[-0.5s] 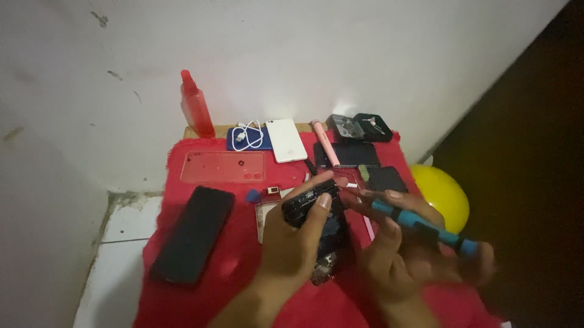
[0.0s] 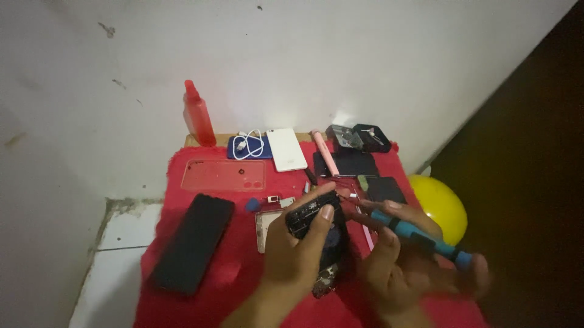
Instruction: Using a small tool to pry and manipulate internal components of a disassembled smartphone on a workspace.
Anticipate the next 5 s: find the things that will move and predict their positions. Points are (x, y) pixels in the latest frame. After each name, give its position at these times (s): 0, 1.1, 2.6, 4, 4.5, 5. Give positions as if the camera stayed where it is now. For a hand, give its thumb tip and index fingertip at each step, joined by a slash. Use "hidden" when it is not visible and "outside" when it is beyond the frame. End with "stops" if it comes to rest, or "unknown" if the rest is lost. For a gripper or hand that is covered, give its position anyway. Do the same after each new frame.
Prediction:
blue and black screwdriver: (408, 231) (406, 232) (390, 238) (390, 247) (395, 247) (395, 249)
left hand: (327, 207)/(334, 188) (329, 205)/(332, 187) (327, 213)/(335, 187) (338, 224)/(346, 196) stops
right hand: (386, 225)/(419, 214) (392, 226)/(460, 256) (372, 233)/(439, 253) (395, 269)/(404, 245) (403, 269)/(404, 248) (394, 269)/(401, 250)

